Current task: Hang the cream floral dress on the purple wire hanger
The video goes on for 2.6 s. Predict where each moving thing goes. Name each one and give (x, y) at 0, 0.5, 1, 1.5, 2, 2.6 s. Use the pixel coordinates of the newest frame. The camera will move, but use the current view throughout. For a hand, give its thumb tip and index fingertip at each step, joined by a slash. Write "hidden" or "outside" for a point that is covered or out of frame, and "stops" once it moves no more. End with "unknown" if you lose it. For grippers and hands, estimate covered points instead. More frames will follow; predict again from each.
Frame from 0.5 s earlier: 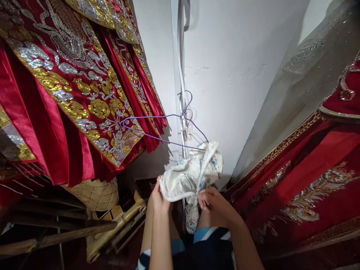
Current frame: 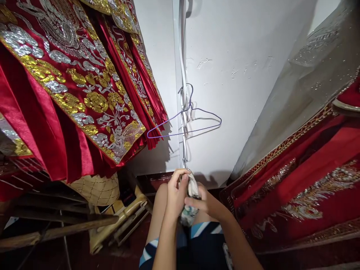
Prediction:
cream floral dress: (190, 199) (193, 176) (183, 171) (189, 165) (206, 158) (195, 153)
purple wire hanger: (187, 121) (187, 121) (187, 121) (201, 124) (194, 115) (195, 107)
left hand: (190, 176)/(190, 174) (174, 196)/(164, 205) (151, 164)/(155, 158) (161, 130)/(169, 127) (157, 122)/(156, 124) (153, 124)/(146, 113)

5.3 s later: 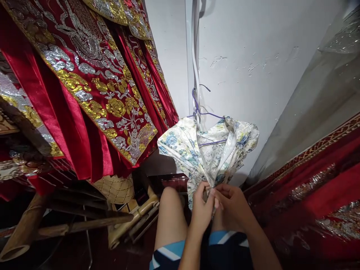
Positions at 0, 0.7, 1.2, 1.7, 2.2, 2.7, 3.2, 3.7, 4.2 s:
cream floral dress: (205, 157) (197, 157) (205, 160) (199, 153) (208, 176) (203, 209) (192, 172) (197, 168) (202, 163)
left hand: (214, 189)/(214, 192) (205, 195)/(204, 201) (202, 128)/(203, 129) (153, 158)/(155, 150) (177, 173)/(179, 170) (204, 189)/(206, 187) (163, 167)/(166, 160) (169, 138)/(174, 137) (167, 141)/(168, 142)
right hand: (210, 192)/(212, 199) (211, 127)/(209, 131) (204, 133)/(205, 137) (204, 177)/(206, 183) (220, 189)/(218, 199) (206, 199)/(204, 197) (211, 136)/(208, 139) (225, 145)/(222, 141) (230, 131)/(237, 113)

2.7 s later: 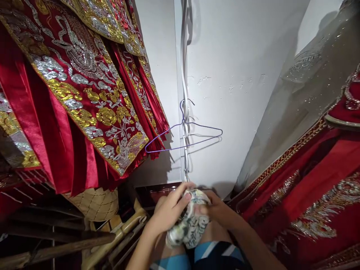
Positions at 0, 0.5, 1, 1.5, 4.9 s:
cream floral dress: (191, 219) (182, 181) (186, 177) (191, 172) (186, 167)
purple wire hanger: (184, 135) (184, 135) (201, 132) (195, 132) (196, 121)
left hand: (192, 198)/(195, 196) (153, 177)/(156, 170) (160, 148)/(164, 147) (157, 151)/(158, 151) (156, 171)/(168, 167)
right hand: (195, 208)/(193, 206) (199, 146)/(197, 148) (212, 154)/(209, 150) (217, 141)/(222, 125) (220, 144)/(225, 135)

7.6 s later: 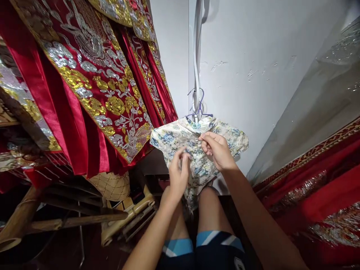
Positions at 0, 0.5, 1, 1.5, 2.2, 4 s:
cream floral dress: (196, 154) (198, 157) (200, 159) (215, 158) (213, 197) (207, 160)
left hand: (188, 158)/(188, 150) (183, 129)/(185, 130) unknown
right hand: (201, 135)/(200, 140) (198, 150)/(201, 153) (206, 176)/(209, 184) (217, 180)/(218, 190) (210, 189)/(209, 187) (238, 130)/(236, 138)

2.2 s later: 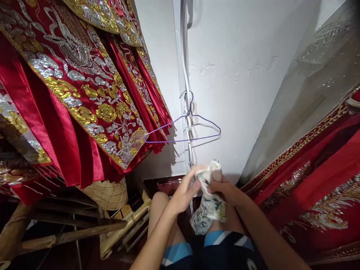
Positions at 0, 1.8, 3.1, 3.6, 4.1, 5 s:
cream floral dress: (209, 197) (202, 160) (184, 197) (179, 160) (186, 165) (184, 167)
purple wire hanger: (186, 127) (195, 116) hidden hidden (191, 126) (191, 126)
left hand: (204, 185)/(210, 173) (163, 124)/(159, 124) unknown
right hand: (206, 188)/(205, 187) (229, 129)/(228, 136) (221, 265)/(197, 181) (210, 199)/(197, 188) (203, 184)/(209, 197) (200, 189)/(202, 199)

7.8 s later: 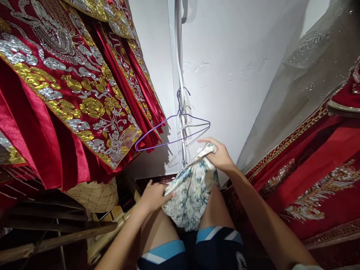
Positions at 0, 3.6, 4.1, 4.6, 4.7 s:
cream floral dress: (192, 187) (182, 156) (178, 166) (177, 162) (177, 162)
purple wire hanger: (177, 129) (186, 114) (182, 125) stops
left hand: (177, 193)/(169, 196) (160, 163)/(163, 158) (175, 181)/(170, 172) (187, 187)/(182, 176) (184, 185)/(177, 174)
right hand: (203, 155)/(197, 145) (214, 140)/(216, 123) (198, 176)/(197, 173) (197, 180)/(204, 191) (198, 181)/(205, 193)

